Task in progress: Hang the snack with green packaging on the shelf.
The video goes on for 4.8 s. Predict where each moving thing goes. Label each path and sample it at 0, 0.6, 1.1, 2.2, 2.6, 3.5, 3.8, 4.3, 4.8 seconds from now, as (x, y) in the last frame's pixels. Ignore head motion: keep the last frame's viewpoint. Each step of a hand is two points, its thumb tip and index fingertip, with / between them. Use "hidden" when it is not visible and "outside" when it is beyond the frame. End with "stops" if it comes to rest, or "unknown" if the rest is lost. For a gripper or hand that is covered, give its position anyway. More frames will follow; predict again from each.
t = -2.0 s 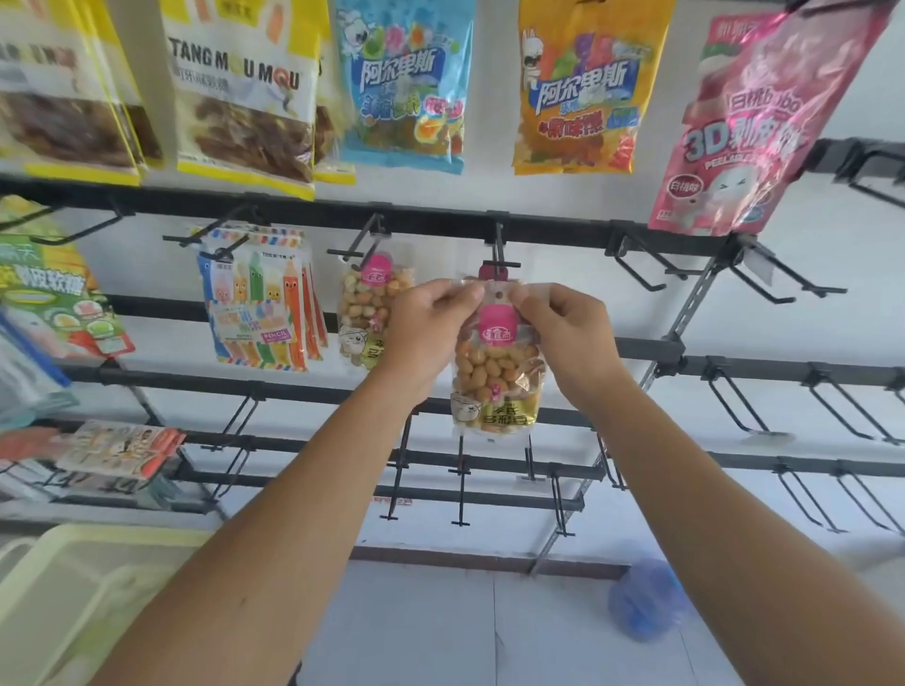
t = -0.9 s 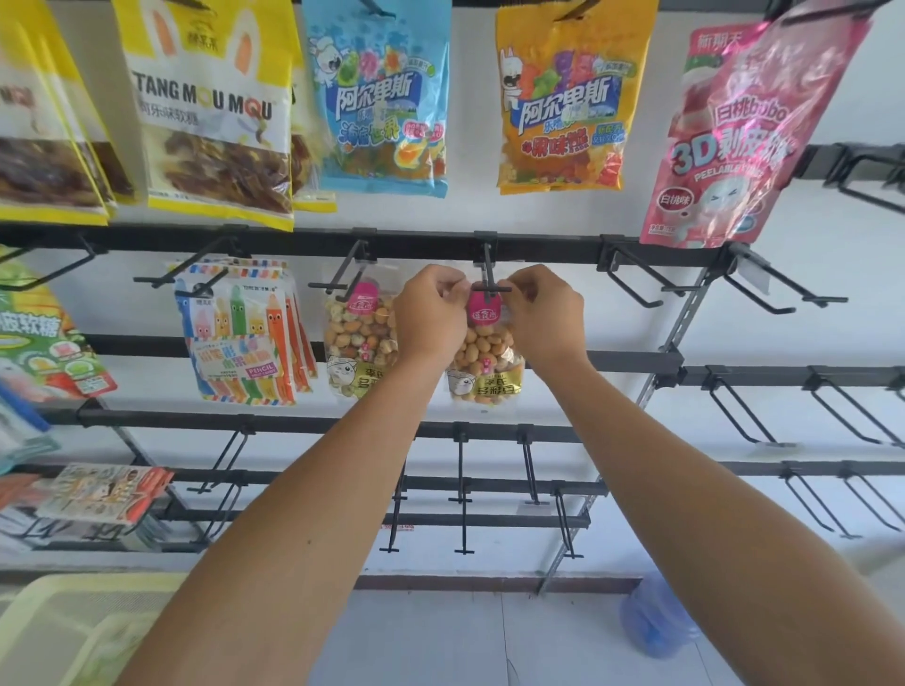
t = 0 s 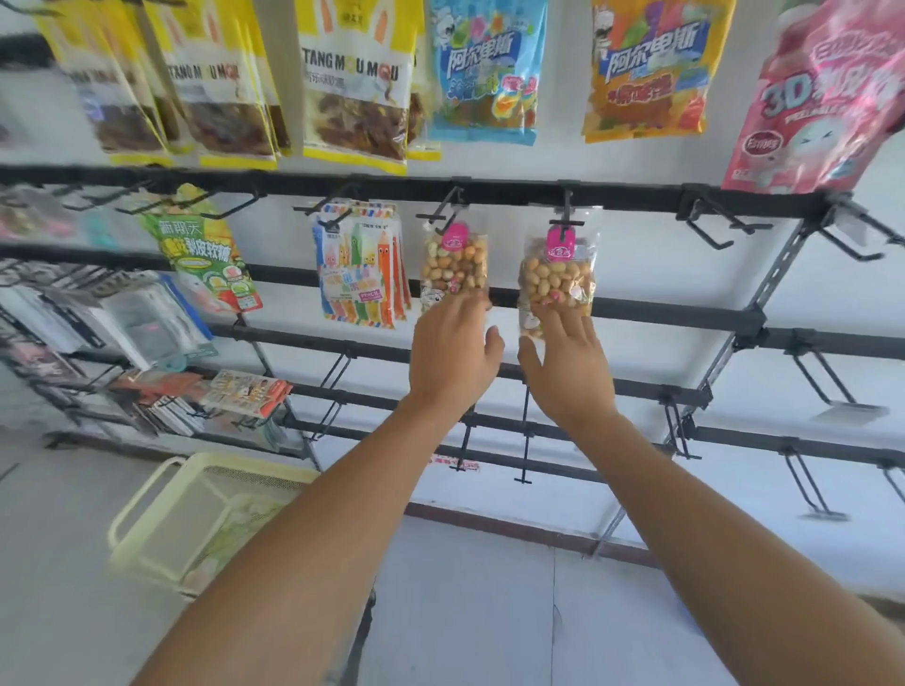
green peelable gummy pouch: hidden hidden (243, 552) (243, 552) (243, 552) (239, 551) (241, 555) (231, 556) (223, 593)
left hand: (491, 331)/(483, 315) (88, 527)/(73, 458) outside (65, 631)/(79, 612) (173, 617)/(177, 601) (181, 603)/(186, 581) (186, 601)/(193, 580) (167, 605)/(179, 579) (175, 600)/(180, 594)
right hand: (528, 343)/(537, 317) (159, 522)/(191, 456) outside/(23, 475) (62, 639)/(74, 626) (184, 612)/(201, 593) (215, 585)/(213, 589) (215, 589)/(208, 594) (216, 590)/(213, 587) (201, 650)/(190, 634)

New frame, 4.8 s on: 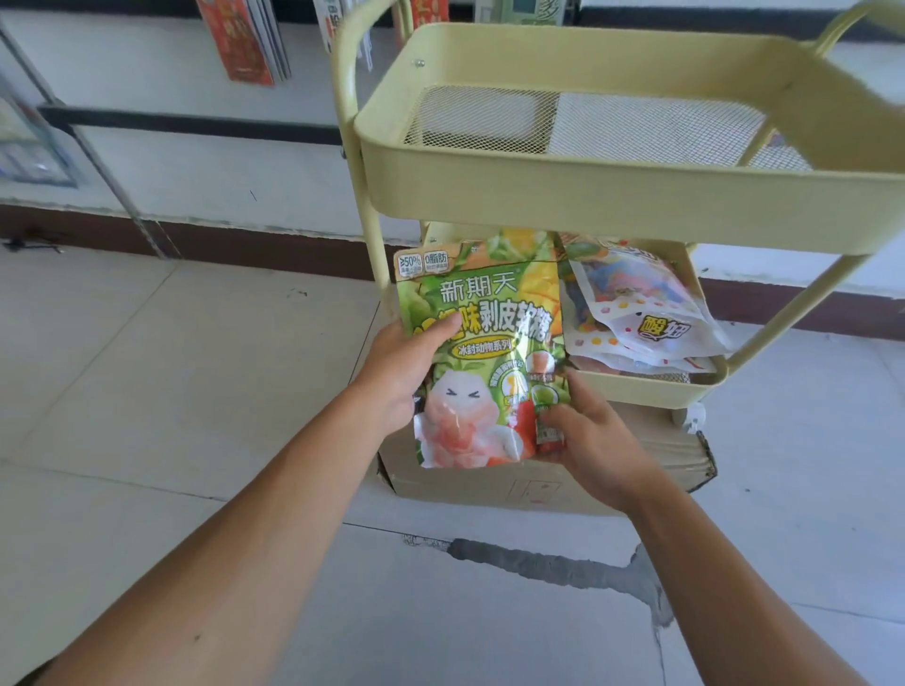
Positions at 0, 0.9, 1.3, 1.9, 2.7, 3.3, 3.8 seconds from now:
green peelable gummy pouch: (481, 354) (565, 381) (615, 342) hidden hidden hidden hidden
left hand: (462, 315)/(459, 311) (552, 315)/(557, 325) (659, 227)/(643, 232) unknown
right hand: (541, 416)/(519, 381) (641, 349)/(615, 337) (747, 260)/(730, 275) unknown

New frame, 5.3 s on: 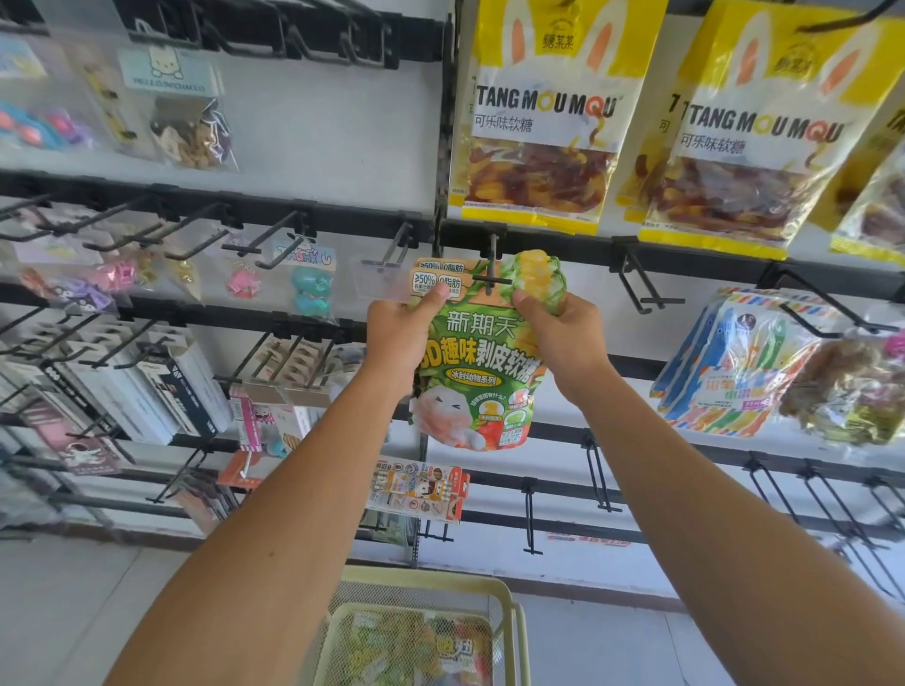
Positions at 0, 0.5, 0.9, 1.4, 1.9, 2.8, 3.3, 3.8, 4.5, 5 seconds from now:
white fruit-print candy pouch: (458, 655) (458, 655) (458, 655) (458, 655) (458, 655) (458, 655) (458, 655) (457, 644) outside outside
left hand: (455, 279)/(449, 290) (442, 271)/(430, 281) (436, 341)/(426, 323) (434, 526)/(418, 468) outside outside outside outside outside outside
right hand: (517, 291)/(514, 300) (532, 279)/(552, 289) (532, 333)/(560, 310) (512, 539)/(524, 481) outside outside outside outside outside outside

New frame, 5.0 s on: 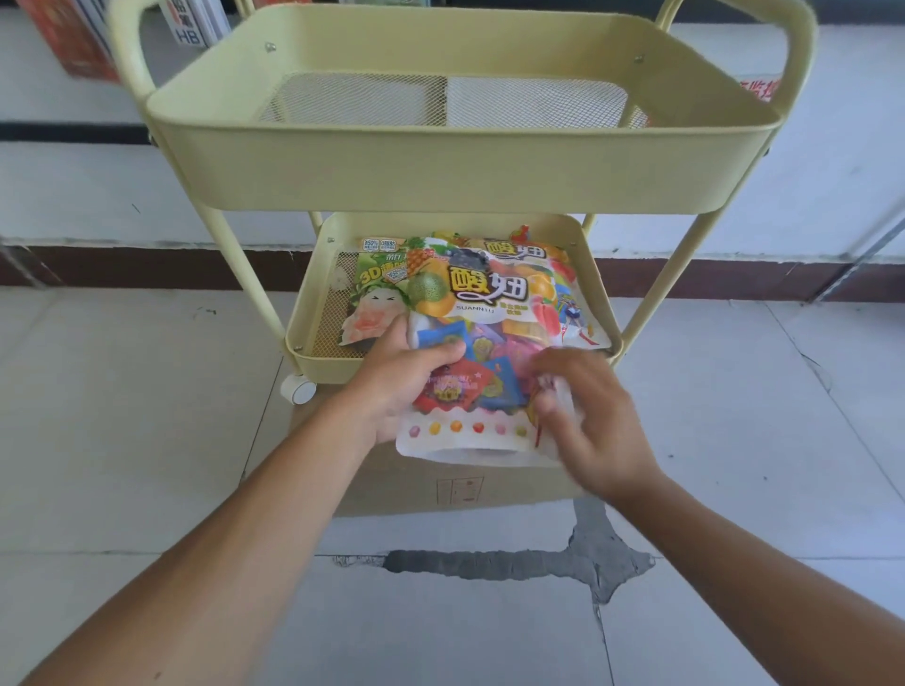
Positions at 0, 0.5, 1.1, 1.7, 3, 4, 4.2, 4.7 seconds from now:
white fruit-print candy pouch: (481, 354) (506, 412) (879, 203) hidden hidden hidden hidden hidden
left hand: (466, 345)/(449, 331) (481, 377)/(488, 364) unknown
right hand: (533, 383)/(522, 369) (549, 359)/(542, 347) unknown

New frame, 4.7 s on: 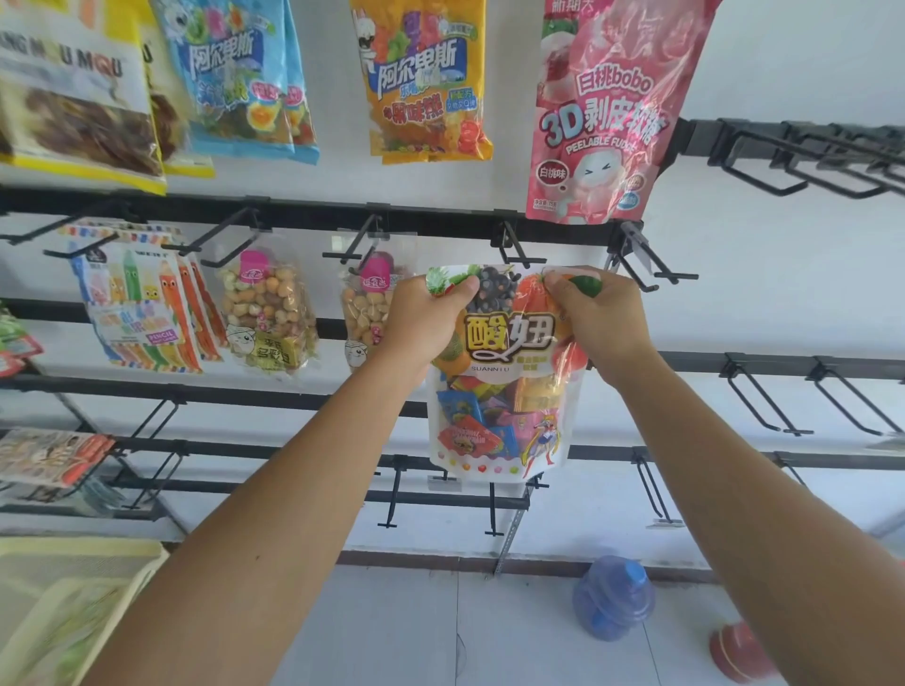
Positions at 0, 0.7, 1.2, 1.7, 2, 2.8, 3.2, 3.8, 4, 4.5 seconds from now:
white fruit-print candy pouch: (508, 371) (500, 334) (498, 327) (498, 327) (498, 327) (498, 327) (498, 327) hidden hidden hidden
left hand: (473, 277)/(473, 295) (468, 259)/(453, 267) (473, 326)/(446, 315) (415, 437)/(395, 387) (298, 571)/(289, 492) outside outside outside outside outside
right hand: (551, 269)/(547, 275) (548, 257)/(558, 256) (540, 348)/(569, 318) (484, 469)/(500, 413) (362, 611)/(389, 516) outside outside outside outside outside

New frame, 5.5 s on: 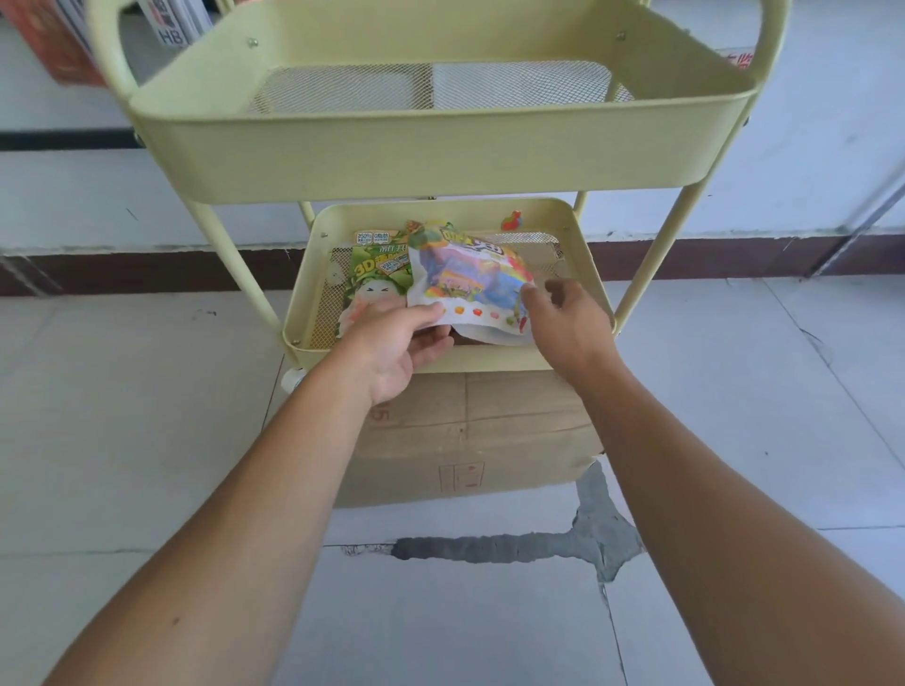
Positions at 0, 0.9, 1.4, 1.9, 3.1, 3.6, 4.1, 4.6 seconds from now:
white fruit-print candy pouch: (471, 283) (458, 365) (440, 394) (466, 324) hidden hidden hidden hidden
left hand: (442, 310)/(445, 302) (417, 377)/(427, 369) (383, 351)/(388, 341) (380, 165)/(396, 167) unknown
right hand: (535, 288)/(545, 281) (468, 347)/(481, 336) (456, 328)/(444, 326) (525, 163)/(513, 195) unknown

